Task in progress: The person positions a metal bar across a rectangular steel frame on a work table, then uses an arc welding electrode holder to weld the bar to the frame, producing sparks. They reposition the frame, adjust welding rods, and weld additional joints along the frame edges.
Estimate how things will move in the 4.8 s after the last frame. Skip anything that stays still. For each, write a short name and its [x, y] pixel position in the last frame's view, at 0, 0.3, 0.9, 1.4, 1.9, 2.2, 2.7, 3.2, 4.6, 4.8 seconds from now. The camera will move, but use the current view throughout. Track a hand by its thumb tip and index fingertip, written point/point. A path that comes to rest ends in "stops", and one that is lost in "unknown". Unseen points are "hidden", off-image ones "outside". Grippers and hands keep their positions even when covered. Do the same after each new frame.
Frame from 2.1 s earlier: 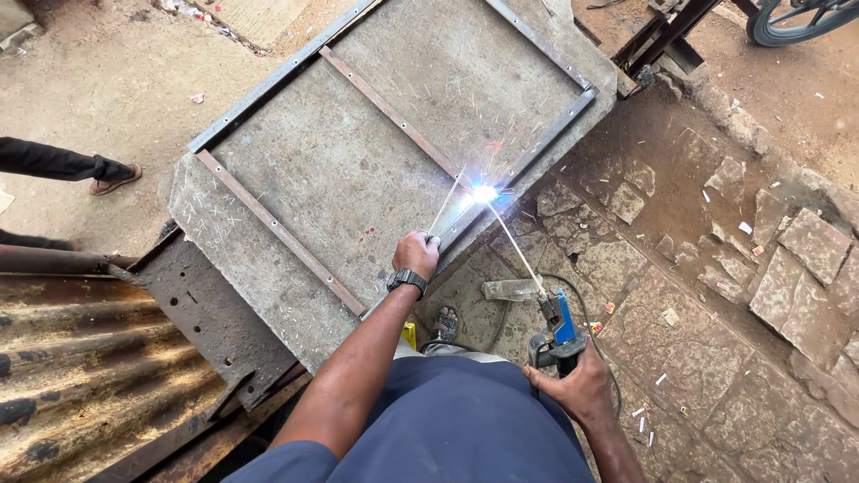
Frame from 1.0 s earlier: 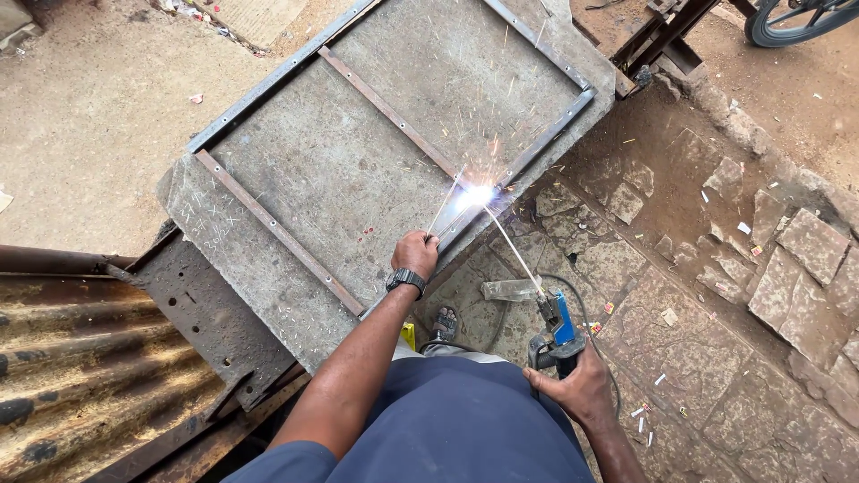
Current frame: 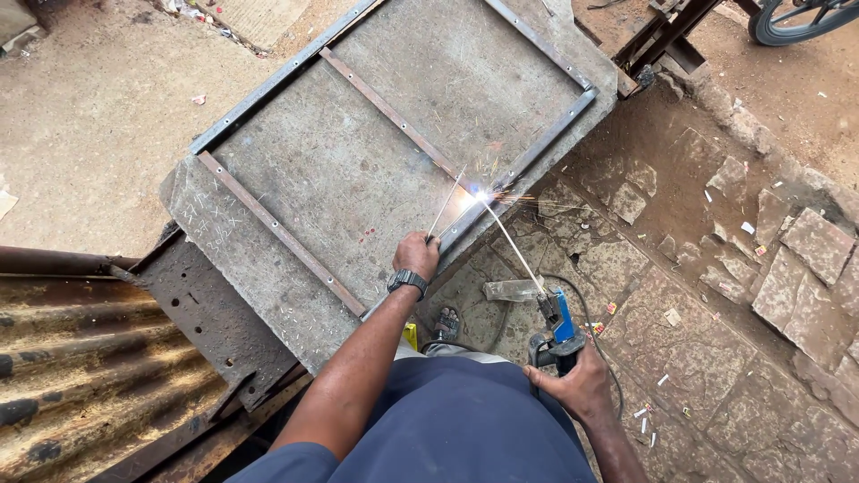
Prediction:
blue and black electrode holder with electrode: [564, 334] [564, 335] [566, 336] [562, 335] [561, 335] [562, 334] [570, 337] [556, 347] [386, 147] [382, 154]
thin welding rods: [443, 216] [443, 217] [443, 217] [442, 218] [442, 220] [441, 219] [442, 219] [324, 198] [278, 105] [278, 105]
left hand: [438, 240]/[432, 240] [438, 240]/[432, 241] [437, 241]/[431, 240] [437, 242]/[431, 244] [437, 242]/[432, 241] [438, 243]/[433, 242] [434, 239]/[428, 241] [324, 221]/[320, 224] [276, 111]/[272, 111] [275, 110]/[272, 110]
right hand: [528, 372]/[562, 338] [528, 373]/[562, 338] [530, 374]/[563, 337] [527, 374]/[561, 339] [527, 375]/[562, 339] [527, 374]/[560, 339] [530, 373]/[564, 331] [516, 374]/[544, 349] [345, 177]/[384, 161] [342, 186]/[382, 171]

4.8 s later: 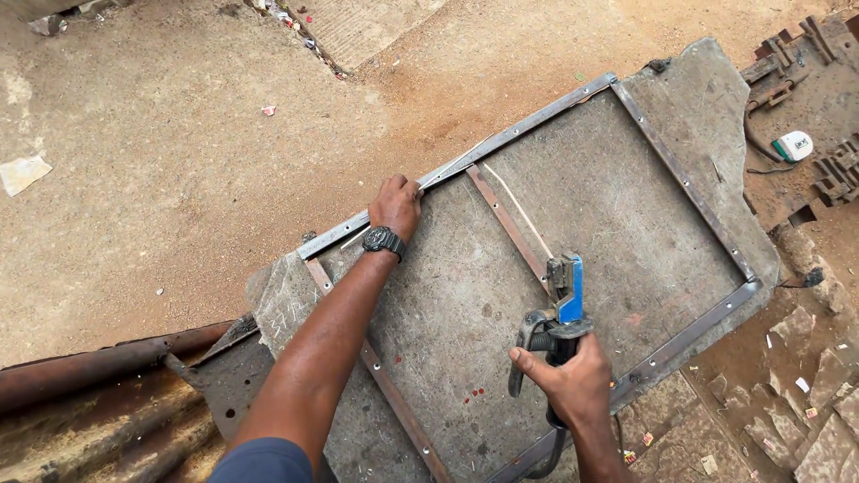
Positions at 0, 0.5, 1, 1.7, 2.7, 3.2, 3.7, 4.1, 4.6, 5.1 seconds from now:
blue and black electrode holder with electrode: [565, 326] [549, 313] [548, 312] [585, 328] [542, 320] [542, 320] [539, 319] stops
right hand: [514, 354]/[553, 337] [502, 344]/[539, 324] [500, 341]/[539, 320] [607, 312]/[570, 299] [497, 346]/[534, 313] [496, 345]/[535, 311] [494, 345]/[535, 311] stops

